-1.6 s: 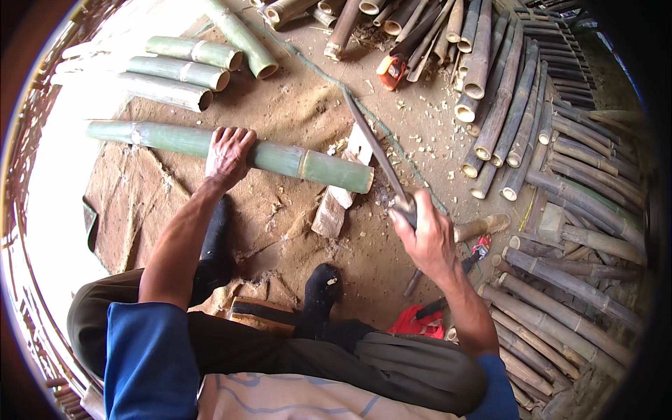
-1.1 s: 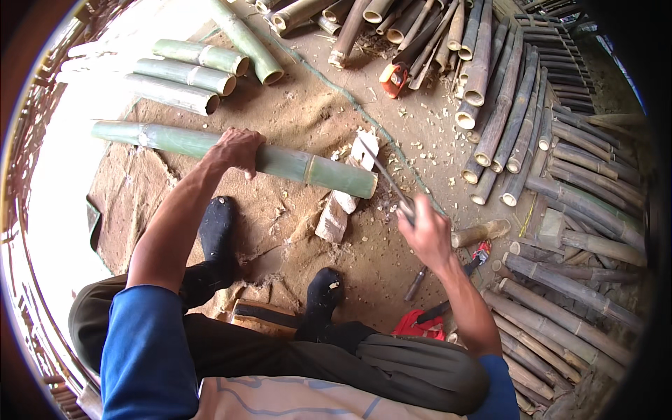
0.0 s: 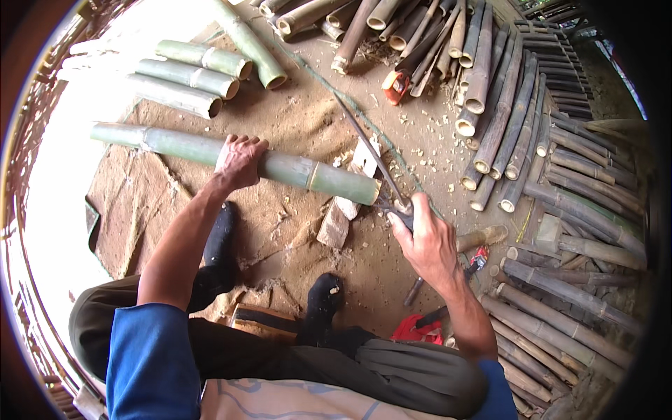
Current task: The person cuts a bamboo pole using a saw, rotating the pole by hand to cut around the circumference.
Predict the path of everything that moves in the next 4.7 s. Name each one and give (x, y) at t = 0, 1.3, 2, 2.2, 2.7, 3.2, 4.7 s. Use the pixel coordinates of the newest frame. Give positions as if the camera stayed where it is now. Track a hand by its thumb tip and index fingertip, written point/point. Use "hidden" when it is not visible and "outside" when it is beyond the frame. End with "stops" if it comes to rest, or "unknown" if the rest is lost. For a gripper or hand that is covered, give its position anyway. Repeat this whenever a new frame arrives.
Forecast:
long green bamboo pole: (248, 161) (245, 157) (249, 163) (245, 159) (221, 153) (221, 151) (296, 178)
long knife with dark handle: (376, 160) (380, 160) (396, 204) (410, 198) (395, 228) (384, 218) (411, 172)
left hand: (253, 166)/(262, 152) (252, 180)/(261, 158) (260, 163)/(265, 149) (259, 165)/(264, 151) (164, 119)/(179, 84) (150, 156)/(165, 116) (214, 190)/(220, 164)
right hand: (394, 219)/(411, 207) (399, 220)/(412, 207) (409, 230)/(417, 223) (409, 227)/(402, 222) (377, 248)/(382, 241) (371, 246)/(386, 238) (401, 203)/(425, 191)

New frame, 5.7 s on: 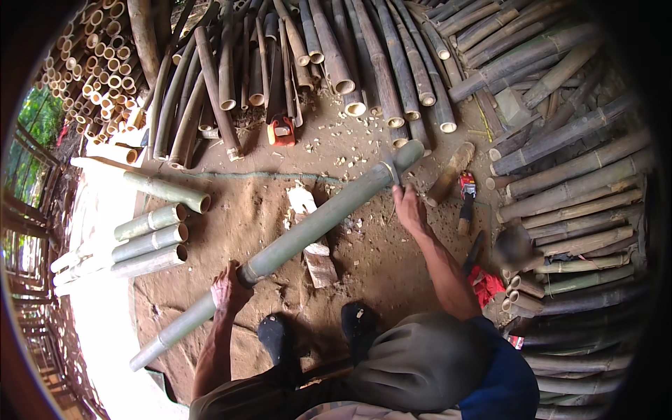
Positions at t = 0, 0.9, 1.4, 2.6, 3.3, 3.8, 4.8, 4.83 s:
long knife with dark handle: (392, 171) (381, 182) (365, 183) (382, 181) (413, 172) (399, 174) (385, 182) (397, 176)
left hand: (252, 283)/(242, 266) (248, 288)/(239, 266) (250, 278)/(238, 264) (255, 289)/(244, 258) (256, 282)/(248, 260) (257, 283)/(248, 258) (252, 266)/(245, 255) (252, 265)/(246, 254)
right hand: (394, 193)/(405, 193) (388, 195)/(398, 191) (382, 193)/(392, 187) (397, 188)/(405, 188) (403, 188)/(412, 189) (392, 196)/(404, 196) (385, 202)/(395, 198) (388, 201)/(398, 197)

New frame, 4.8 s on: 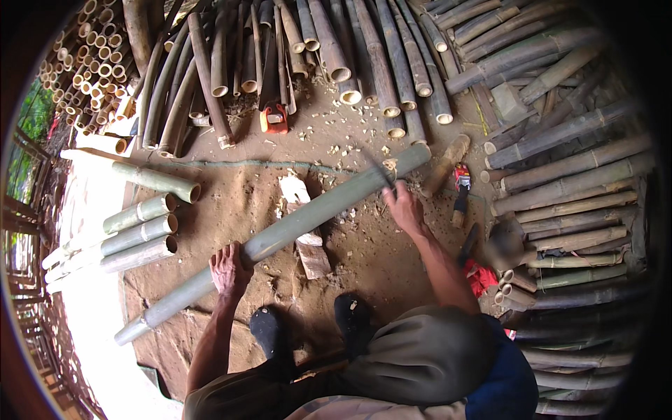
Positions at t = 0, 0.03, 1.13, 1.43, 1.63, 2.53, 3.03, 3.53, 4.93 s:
long green bamboo pole: (277, 236) (278, 237) (288, 231) (276, 236) (277, 236) (291, 190) (311, 217) (312, 217) (318, 206)
long knife with dark handle: (381, 174) (394, 168) (420, 172) (391, 170) (405, 170) (413, 124) (404, 180) (379, 169) (393, 155)
left hand: (245, 257)/(238, 246) (245, 257)/(238, 246) (250, 266)/(244, 247) (249, 272)/(242, 245) (252, 274)/(246, 241) (203, 273)/(196, 261) (276, 281)/(260, 262) (274, 277)/(253, 261) (265, 279)/(254, 254)
right hand: (382, 195)/(392, 191) (384, 193)/(394, 190) (404, 187)/(410, 189) (386, 195)/(393, 192) (400, 192)/(408, 194) (393, 133)/(388, 138) (388, 197)/(396, 197) (388, 185)/(401, 185) (391, 178)/(400, 179)

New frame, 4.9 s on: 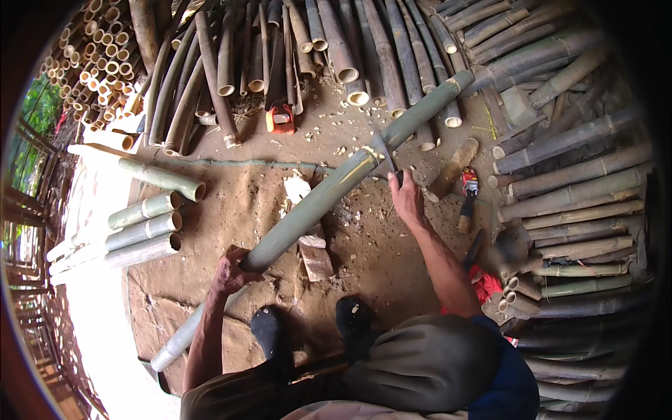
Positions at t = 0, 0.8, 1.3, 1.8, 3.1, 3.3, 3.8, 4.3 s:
long green bamboo pole: (312, 208) (304, 208) (295, 205) (269, 230) (286, 214) (288, 209) (294, 205) (284, 208)
long knife with dark handle: (386, 154) (389, 149) (361, 156) (341, 170) (352, 166) (361, 152) (368, 150) (336, 177)
left hand: (261, 282)/(249, 257) (255, 277)/(239, 250) (249, 277)/(237, 253) (244, 269)/(233, 257) (246, 269)/(231, 247) (242, 261)/(230, 247) (242, 263)/(233, 247) (240, 267)/(232, 248)
right hand: (384, 178)/(394, 178) (382, 172)/(392, 172) (374, 178)/(385, 175) (366, 181)/(378, 179) (359, 192)/(370, 186) (362, 183)/(375, 179) (369, 177)/(379, 179) (364, 177)/(375, 177)

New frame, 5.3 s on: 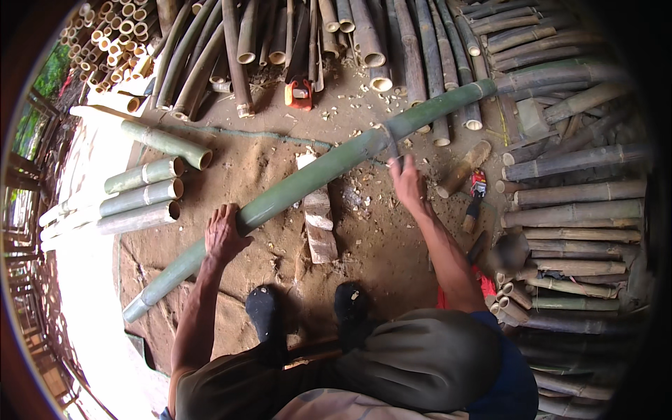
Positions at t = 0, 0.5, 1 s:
long green bamboo pole: (303, 183) (317, 176) (312, 173)
long knife with dark handle: (391, 144) (424, 137) (391, 142)
left hand: (247, 236)/(238, 211) (248, 240)/(241, 212) (178, 283)/(167, 268)
right hand: (386, 167)/(396, 169) (401, 154)/(410, 159) (371, 155)/(370, 155)

